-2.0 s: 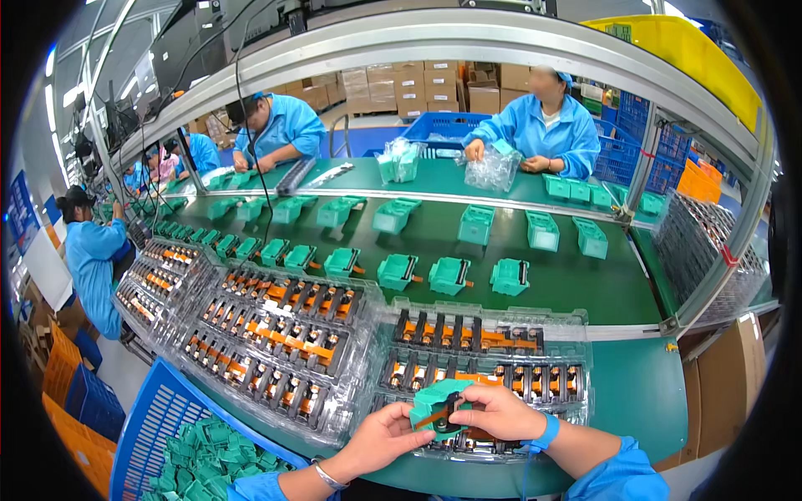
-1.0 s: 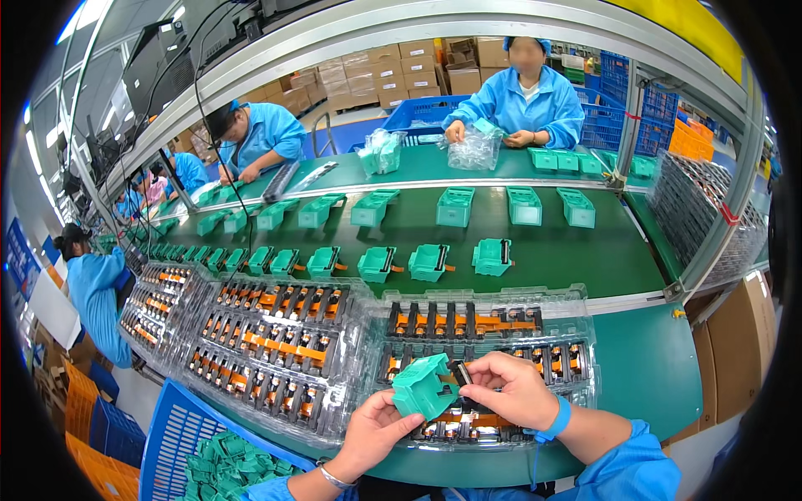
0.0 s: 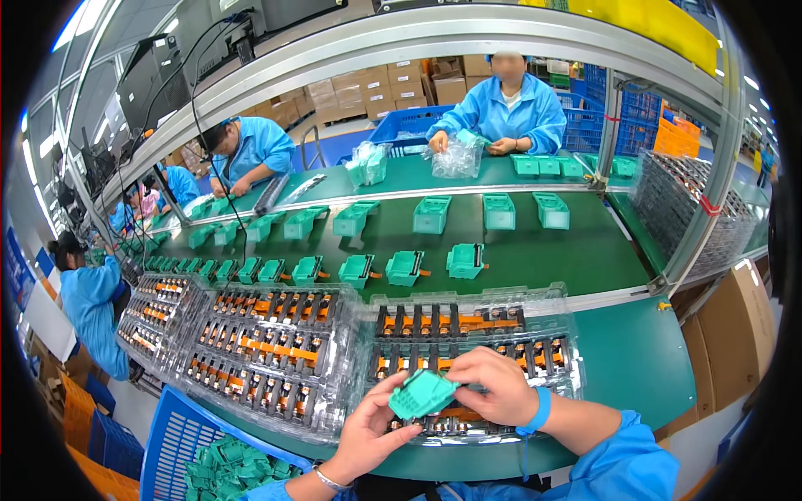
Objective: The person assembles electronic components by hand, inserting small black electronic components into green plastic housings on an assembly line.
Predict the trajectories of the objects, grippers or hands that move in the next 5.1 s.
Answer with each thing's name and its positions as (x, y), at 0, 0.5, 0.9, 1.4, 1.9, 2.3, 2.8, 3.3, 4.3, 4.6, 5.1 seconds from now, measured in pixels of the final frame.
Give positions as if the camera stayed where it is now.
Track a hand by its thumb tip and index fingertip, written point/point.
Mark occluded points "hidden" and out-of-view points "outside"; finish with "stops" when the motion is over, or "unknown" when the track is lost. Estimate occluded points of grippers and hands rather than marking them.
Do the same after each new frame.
green plastic housing: (421, 395) (514, 267) (516, 267) (488, 270) stops
black component with orange ribbon: (449, 380) (534, 256) (531, 260) (500, 264) stops
green plastic housing: hidden hidden hidden hidden (162, 488) (365, 449) (424, 417) (422, 391) (406, 380) (416, 384) (420, 392)
black component with orange ribbon: hidden hidden hidden hidden (549, 356) (545, 354) (459, 406) (441, 381) (459, 365) (449, 370) (449, 381)
left hand: (417, 425)/(406, 400) (301, 455)/(294, 446) outside unknown
right hand: (451, 392)/(451, 377) (531, 268)/(537, 259) (526, 263)/(533, 260) (512, 304)/(507, 293) (562, 362)/(547, 358) (558, 365)/(542, 362) (464, 397)/(462, 401) (448, 376)/(440, 383) (459, 378)/(459, 361) (454, 382)/(454, 366) (450, 390)/(450, 373)

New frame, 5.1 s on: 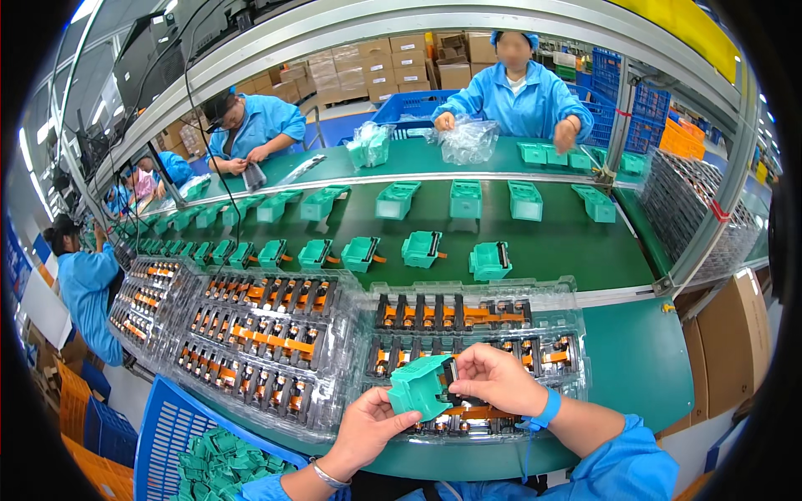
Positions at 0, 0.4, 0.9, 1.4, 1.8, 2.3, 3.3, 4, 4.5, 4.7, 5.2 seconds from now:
green plastic housing: (420, 387) (426, 395) (528, 276) (536, 263) (507, 262) stops
black component with orange ribbon: (450, 377) (454, 385) (556, 269) (551, 259) (522, 257) stops
green plastic housing: hidden hidden hidden hidden hidden hidden (364, 408) (415, 375) (409, 378) (416, 383) (422, 395)
black component with orange ribbon: hidden hidden hidden hidden (561, 351) (568, 347) (534, 360) (449, 372) (466, 356) (461, 360) (448, 379)
left hand: (414, 415)/(404, 399) (418, 422)/(409, 408) (408, 414)/(399, 388) (245, 465)/(241, 458) outside/(242, 499) (246, 491)/(230, 481) (336, 455)/(320, 423) (401, 413)/(388, 369) (392, 403)/(379, 382) (404, 412)/(388, 388) (408, 419)/(395, 394)
right hand: (453, 388)/(453, 370) (449, 398)/(449, 381) (535, 281)/(542, 271) (539, 257)/(547, 260) (556, 268)/(554, 261) (580, 349)/(565, 348) (530, 373)/(518, 367) (448, 366)/(429, 361) (468, 366)/(469, 353) (463, 377)/(466, 360) (452, 385)/(450, 366)

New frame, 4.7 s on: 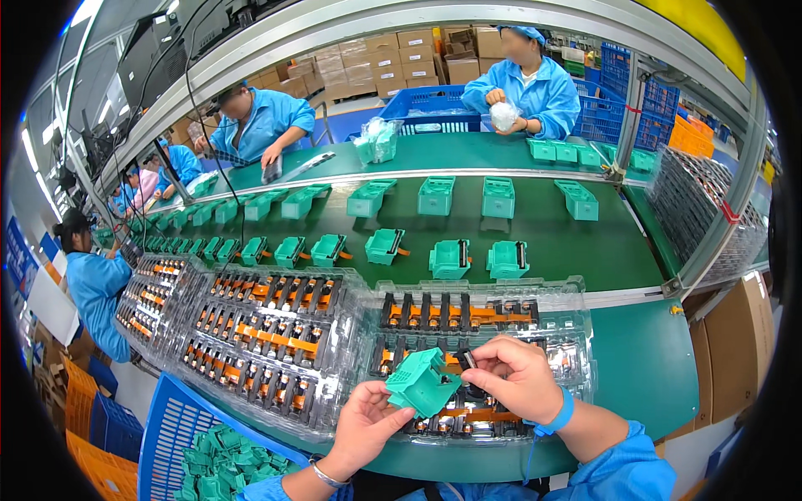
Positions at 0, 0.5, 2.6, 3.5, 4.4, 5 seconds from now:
green plastic housing: (422, 382) (428, 395) (481, 264) stops
black component with orange ribbon: (467, 362) (453, 381) (536, 257) stops
green plastic housing: hidden hidden hidden (245, 471) (410, 373) (425, 381)
black component with orange ribbon: hidden hidden (563, 355) (561, 349) (481, 347) (460, 362)
left hand: (409, 413)/(393, 388) (412, 420)/(400, 395) outside (193, 462)/(206, 449) (404, 397)/(396, 384) (418, 406)/(410, 392)
right hand: (469, 379)/(473, 362) (457, 387)/(456, 367) (554, 281)/(553, 275) (554, 346)/(547, 338) (476, 359)/(478, 347) (467, 379)/(472, 365)

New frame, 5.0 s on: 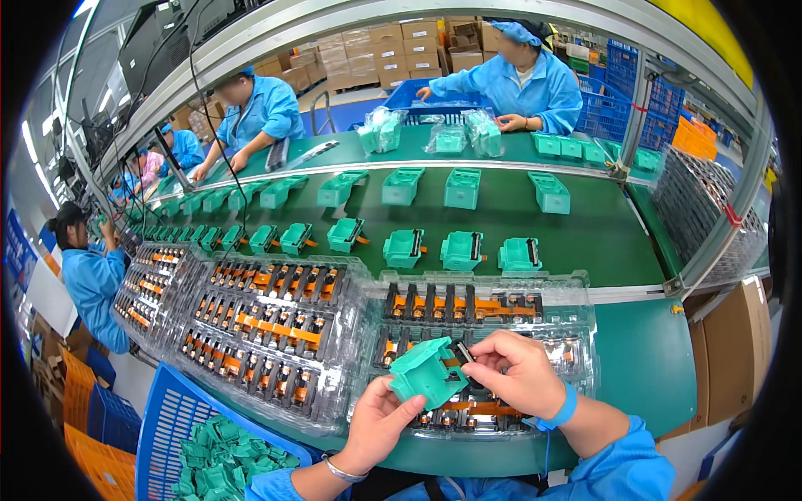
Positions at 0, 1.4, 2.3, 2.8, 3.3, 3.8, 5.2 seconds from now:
green plastic housing: (426, 373) (491, 367) (522, 278) (494, 267) stops
black component with orange ribbon: (462, 354) (511, 354) hidden hidden hidden hidden (518, 257)
green plastic housing: hidden hidden hidden (180, 492) (171, 475) (217, 453) (420, 380)
black component with orange ribbon: hidden hidden hidden hidden hidden (514, 358) (457, 362)
left hand: (419, 399)/(411, 384) (420, 413)/(408, 383) outside (188, 492)/(171, 486) (172, 481)/(165, 478) (209, 460)/(214, 443) (414, 413)/(405, 395)
right hand: (469, 372)/(474, 358) (525, 364)/(517, 357) (566, 234)/(571, 234) unknown

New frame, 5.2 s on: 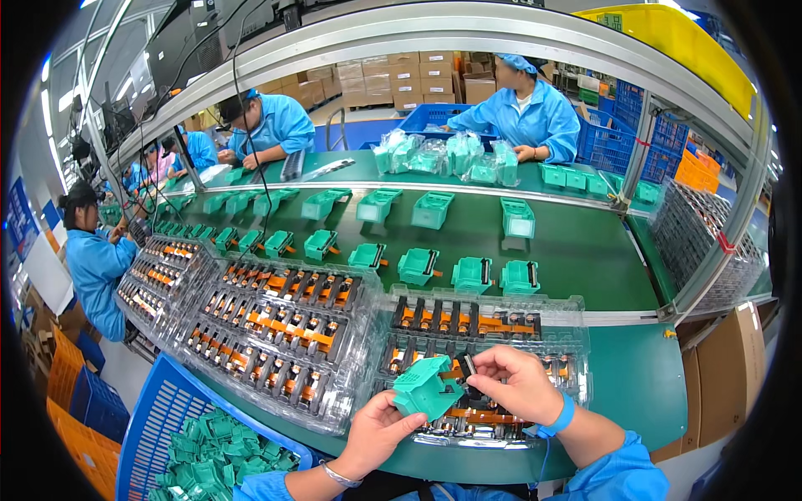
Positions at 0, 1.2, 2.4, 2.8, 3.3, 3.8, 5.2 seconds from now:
green plastic housing: (426, 387) (438, 399) (550, 278) (521, 278) stops
black component with orange ribbon: (466, 367) (466, 385) (565, 274) (541, 270) stops
green plastic housing: hidden hidden hidden hidden hidden (178, 443) (436, 420)
black component with orange ribbon: hidden hidden hidden hidden hidden (475, 322) (466, 421)
left hand: (419, 417)/(412, 400) (431, 435)/(422, 417) (419, 416)/(419, 398) (421, 423)/(423, 409) (192, 461)/(190, 456) (196, 445)/(175, 432) (429, 404)/(434, 388)
right hand: (471, 382)/(472, 365) (464, 398)/(465, 384) (560, 276)/(565, 278) (484, 325)/(481, 318) (480, 320)/(483, 314) (486, 320)/(491, 311) (465, 423)/(456, 417)

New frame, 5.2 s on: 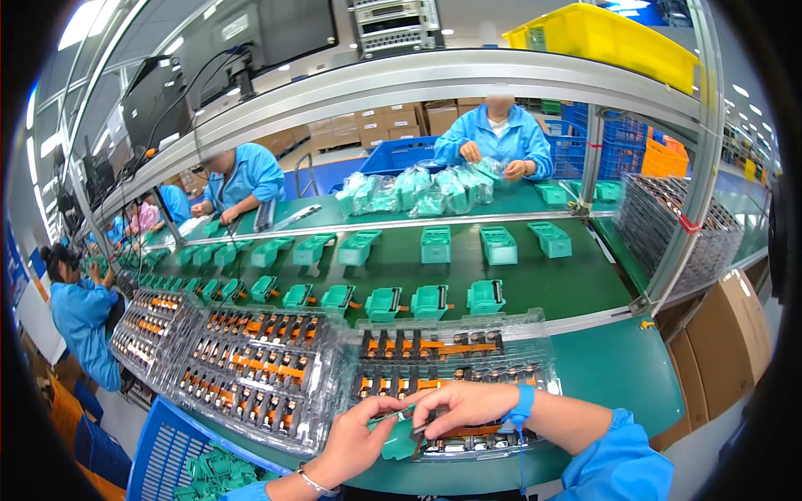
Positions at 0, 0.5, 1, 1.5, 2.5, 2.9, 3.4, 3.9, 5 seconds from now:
green plastic housing: (397, 435) (398, 376) (395, 387) (405, 396) (423, 386) (521, 268) (502, 295) (475, 301) (475, 301)
black component with orange ribbon: (420, 432) (418, 386) (431, 364) (426, 377) (437, 374) (535, 265) (513, 288) (488, 294) hidden
left hand: (395, 422)/(398, 407) (394, 411)/(390, 391) (383, 409)/(376, 402) (400, 420)/(389, 406) (406, 429)/(392, 397) (405, 426)/(399, 404) (407, 426)/(406, 409) (410, 461)/(414, 448) outside/(187, 490)
right hand: (428, 436)/(421, 432) (424, 388)/(418, 389) (445, 382)/(444, 370) (436, 394)/(438, 382) (455, 389)/(449, 383) (533, 271)/(542, 265) (514, 292)/(521, 289) (428, 354)/(425, 342) (455, 310)/(456, 300)

